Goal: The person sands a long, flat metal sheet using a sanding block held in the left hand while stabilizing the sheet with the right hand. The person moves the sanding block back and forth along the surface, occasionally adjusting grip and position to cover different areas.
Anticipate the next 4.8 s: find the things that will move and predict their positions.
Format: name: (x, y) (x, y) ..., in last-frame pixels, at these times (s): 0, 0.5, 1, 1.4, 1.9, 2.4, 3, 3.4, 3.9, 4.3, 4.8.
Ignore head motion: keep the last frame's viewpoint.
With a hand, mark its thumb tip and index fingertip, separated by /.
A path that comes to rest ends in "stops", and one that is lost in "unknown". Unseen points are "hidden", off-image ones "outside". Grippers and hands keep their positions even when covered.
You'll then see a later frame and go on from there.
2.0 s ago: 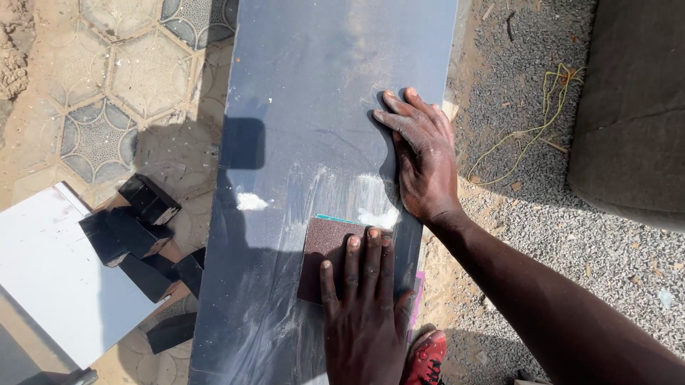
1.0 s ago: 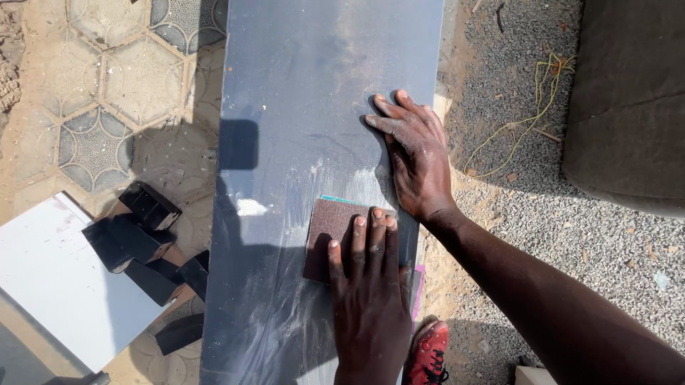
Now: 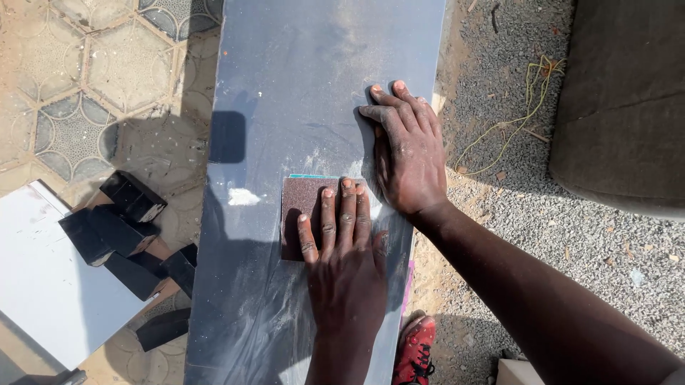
folded reddish-brown sandpaper: (323, 219) (336, 272) (350, 226) (259, 288) (219, 313) (215, 313) (203, 305) (194, 214) (207, 248) (205, 241) (203, 201)
left hand: (387, 240)/(366, 195) (404, 285)/(379, 237) (413, 251)/(393, 209) (302, 303)/(289, 268) (261, 303)/(235, 278) (259, 307)/(235, 280) (253, 301)/(228, 272) (246, 225)/(227, 197) (263, 250)/(228, 211) (272, 241)/(227, 204) (275, 209)/(232, 176)
right hand: (379, 137)/(366, 111) (383, 123)/(367, 112) (388, 125)/(370, 113) (371, 159)/(354, 133) (389, 57)/outside (320, 298)/(299, 243) (296, 359)/(279, 309) (245, 181)/(243, 125) (250, 168)/(243, 120) (255, 169)/(249, 123) (255, 172)/(249, 126)

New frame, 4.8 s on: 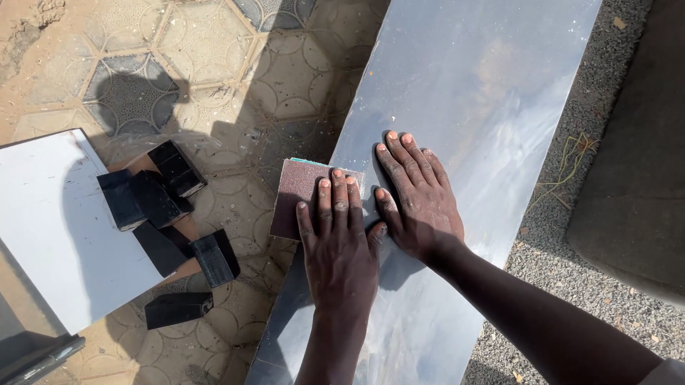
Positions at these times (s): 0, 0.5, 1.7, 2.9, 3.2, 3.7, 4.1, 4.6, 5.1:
folded reddish-brown sandpaper: (316, 203) (312, 224) (307, 234) (327, 207) (329, 227) (326, 195) (307, 219) (309, 245) (335, 206)
left hand: (383, 224)/(350, 185) (371, 243)/(351, 202) (371, 248)/(351, 208) (379, 234)/(363, 193) (381, 247)/(366, 205) (382, 220)/(365, 179) (369, 243)/(350, 199) (372, 262)/(350, 219) (385, 236)/(373, 194)

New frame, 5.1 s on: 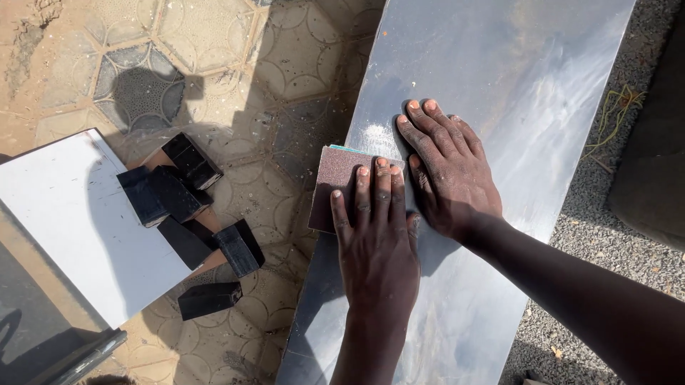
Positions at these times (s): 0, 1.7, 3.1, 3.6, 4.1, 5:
folded reddish-brown sandpaper: (354, 192) (272, 225) (271, 229) (275, 225) (390, 60) outside
left hand: (411, 222)/(396, 176) (274, 241)/(253, 217) (266, 243)/(237, 217) (269, 239)/(244, 214) (387, 106)/(387, 60) outside
right hand: (414, 160)/(399, 121) (369, 275)/(332, 238) (413, 116)/(437, 52) (443, 354)/(403, 316) outside outside

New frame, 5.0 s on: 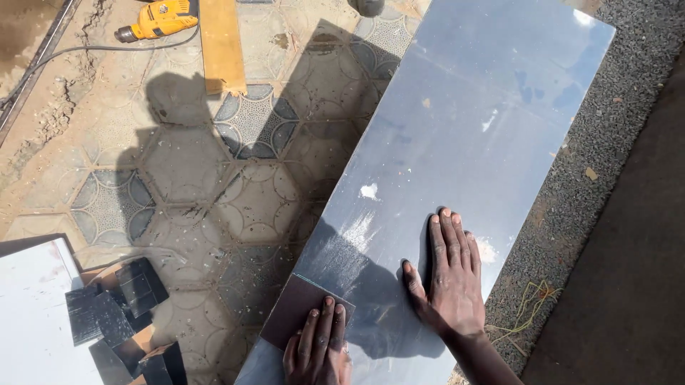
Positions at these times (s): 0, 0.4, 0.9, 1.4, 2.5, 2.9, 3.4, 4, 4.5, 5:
folded reddish-brown sandpaper: (307, 318) (335, 191) (330, 206) (325, 209) (334, 180) (333, 174) (330, 215) (326, 185) (319, 207) (326, 176)
left hand: (331, 332)/(338, 298) (375, 202)/(367, 171) (362, 229)/(370, 184) (372, 230)/(369, 193) (374, 211)/(369, 171) (376, 211)/(375, 169) (370, 238)/(371, 195) (369, 220)/(369, 176) (363, 233)/(363, 189) (376, 207)/(368, 169)
right hand: (407, 258)/(437, 211) (406, 254)/(433, 211) (388, 188)/(375, 153) (384, 185)/(378, 150) (387, 186)/(381, 150) (385, 190)/(382, 151) (386, 189)/(382, 149) (389, 185)/(379, 150) (387, 189)/(381, 151) (384, 190)/(381, 150)

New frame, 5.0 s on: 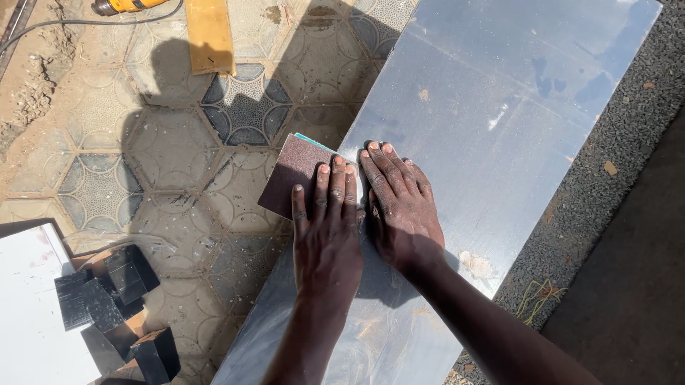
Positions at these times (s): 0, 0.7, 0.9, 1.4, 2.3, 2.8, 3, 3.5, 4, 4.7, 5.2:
folded reddish-brown sandpaper: (305, 181) (312, 194) (314, 207) (285, 207) (272, 205) (278, 209) (365, 239) (424, 278) (433, 274) (427, 272) (423, 268)
left hand: (361, 216)/(352, 174) (362, 236)/(359, 187) (361, 241)/(360, 200) (288, 226)/(272, 206) (265, 226)/(253, 206) (280, 237)/(272, 213) (390, 280)/(385, 252) (480, 318)/(477, 277) (501, 312)/(490, 267) (495, 320)/(479, 284) (484, 322)/(473, 286)
right hand: (370, 198)/(367, 153) (375, 192)/(366, 152) (376, 191)/(368, 152) (305, 297)/(304, 243) (398, 148)/(436, 98) (429, 289)/(469, 241) (522, 244)/(568, 208) (510, 200)/(497, 159) (501, 198)/(485, 156) (461, 238)/(490, 183) (475, 259)/(501, 207)

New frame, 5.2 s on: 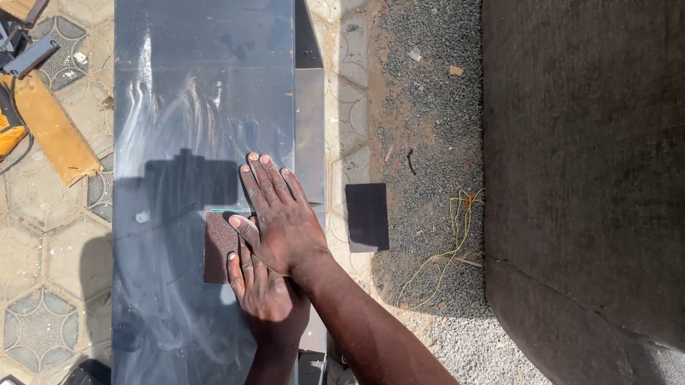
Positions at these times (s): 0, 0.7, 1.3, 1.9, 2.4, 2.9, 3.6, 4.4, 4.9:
folded reddish-brown sandpaper: (236, 248) (232, 249) (230, 249) (231, 249) (230, 246) (237, 264) stops
left hand: (295, 265)/(269, 241) (290, 261)/(267, 234) (292, 261)/(263, 235) (290, 261)/(261, 234) (293, 259)/(272, 234) outside outside outside outside
right hand: (231, 219)/(243, 167) (231, 221)/(240, 169) (229, 222)/(237, 170) (230, 221)/(238, 170) (239, 233)/(249, 181) (281, 328)/(302, 252) outside outside outside

